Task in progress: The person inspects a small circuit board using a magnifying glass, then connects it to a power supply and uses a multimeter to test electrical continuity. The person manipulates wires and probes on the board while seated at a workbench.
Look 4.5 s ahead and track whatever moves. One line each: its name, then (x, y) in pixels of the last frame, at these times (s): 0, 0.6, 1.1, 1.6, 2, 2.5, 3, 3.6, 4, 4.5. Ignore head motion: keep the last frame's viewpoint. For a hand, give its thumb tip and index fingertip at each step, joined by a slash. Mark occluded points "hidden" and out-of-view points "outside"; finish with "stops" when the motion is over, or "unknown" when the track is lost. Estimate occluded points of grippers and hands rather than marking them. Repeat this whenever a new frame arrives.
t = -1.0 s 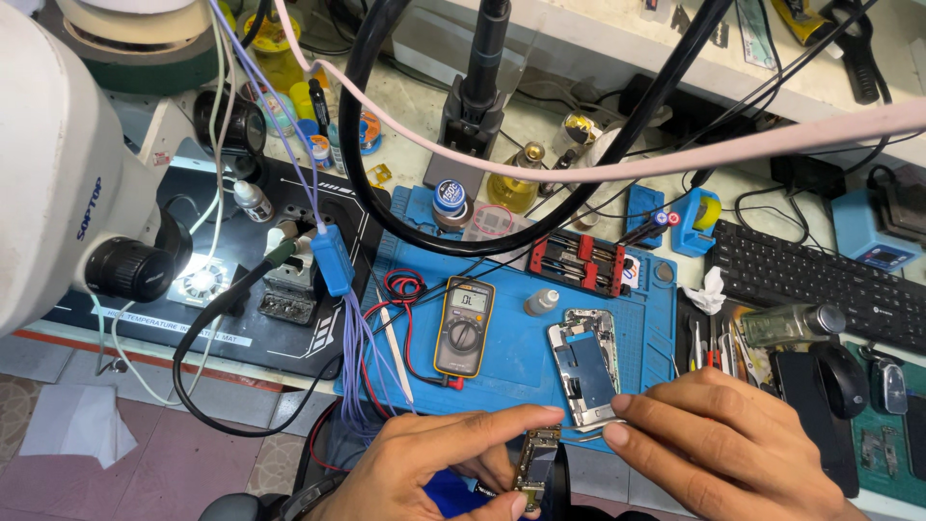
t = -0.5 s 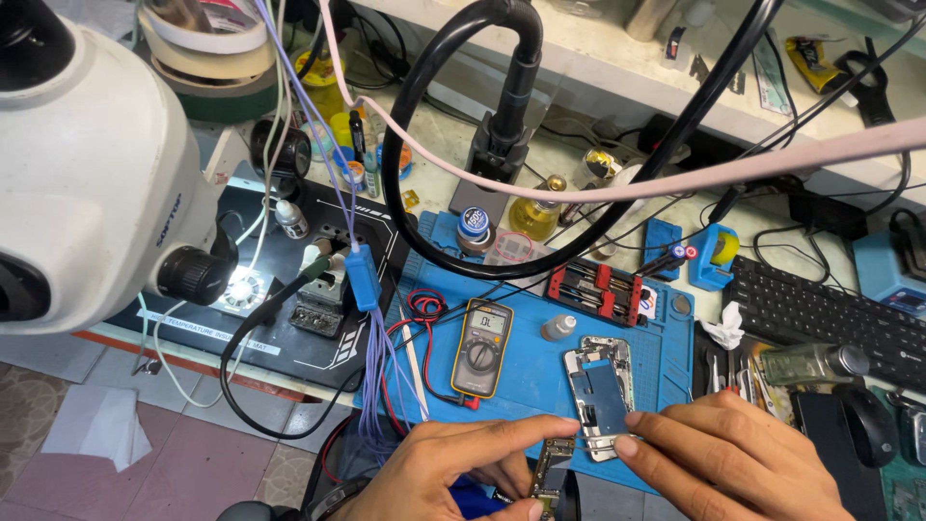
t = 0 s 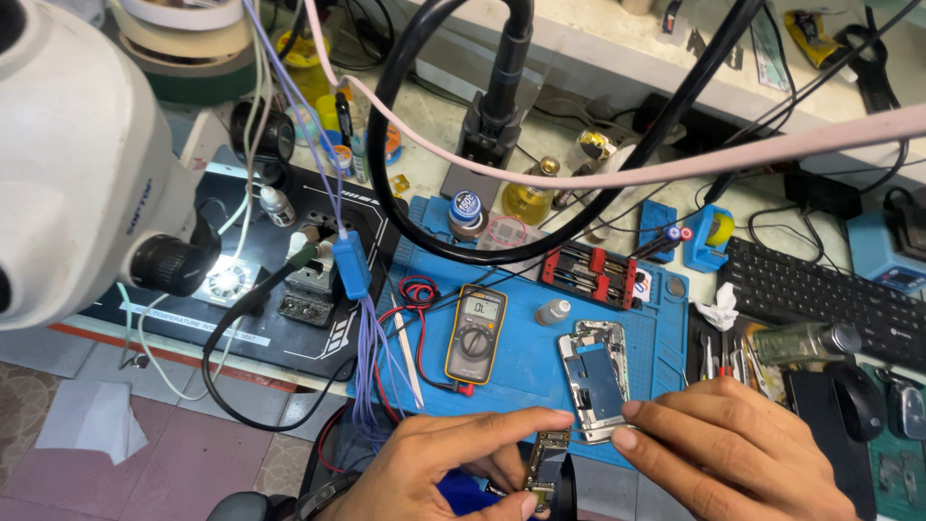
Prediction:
small phone circuit board: (546, 467) (548, 460) (543, 453) (543, 457) (544, 467) (546, 461) (546, 460) (550, 426) (542, 405) (543, 396)
metal tweezers: (608, 426) (610, 424) (598, 429) (600, 429) (604, 430) (615, 443) (607, 439) (616, 451) (558, 420) (558, 412)
left hand: (529, 512)/(558, 415) (531, 501)/(558, 405) (531, 494)/(553, 400) (527, 498)/(553, 403) (529, 508)/(558, 413) (530, 507)/(558, 408) (530, 502)/(559, 405) (535, 465)/(543, 370) (535, 440)/(529, 356) (537, 431)/(529, 351)
right hand: (634, 458)/(622, 419) (638, 453)/(628, 422) (632, 449)/(620, 427) (631, 458)/(615, 423) (631, 448)/(625, 420) (640, 434)/(635, 417) (627, 434)/(627, 419) (616, 460)/(638, 438) (565, 446)/(575, 429) (558, 437)/(574, 418)

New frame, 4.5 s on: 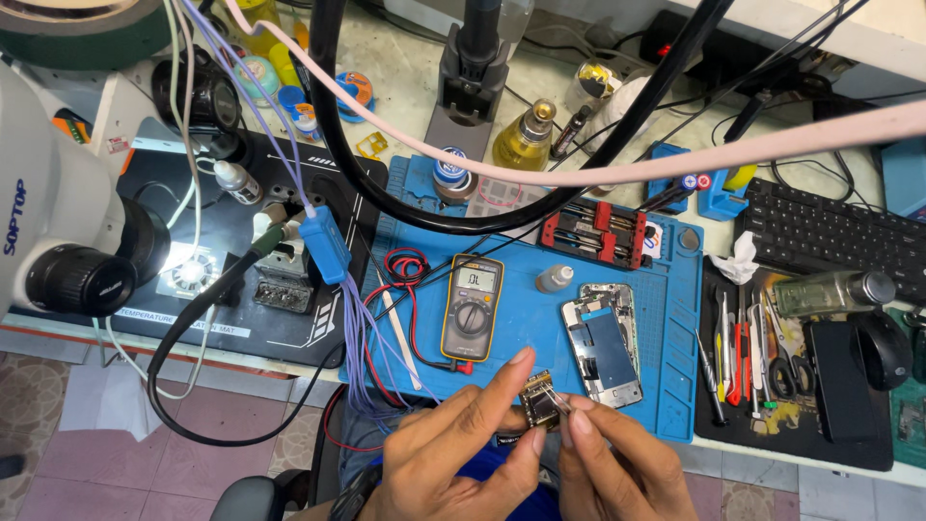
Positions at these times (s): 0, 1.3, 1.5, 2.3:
small phone circuit board: (540, 401) (538, 405) (537, 404) (528, 379)
metal tweezers: (560, 405) (559, 407) (559, 408) (548, 379)
left hand: (535, 437)/(521, 352) (540, 429)/(518, 357) (536, 430)/(517, 359) (526, 413)/(511, 335)
right hand: (561, 429)/(577, 416) (560, 429)/(576, 418) (560, 428)/(574, 417) (547, 404)/(558, 389)

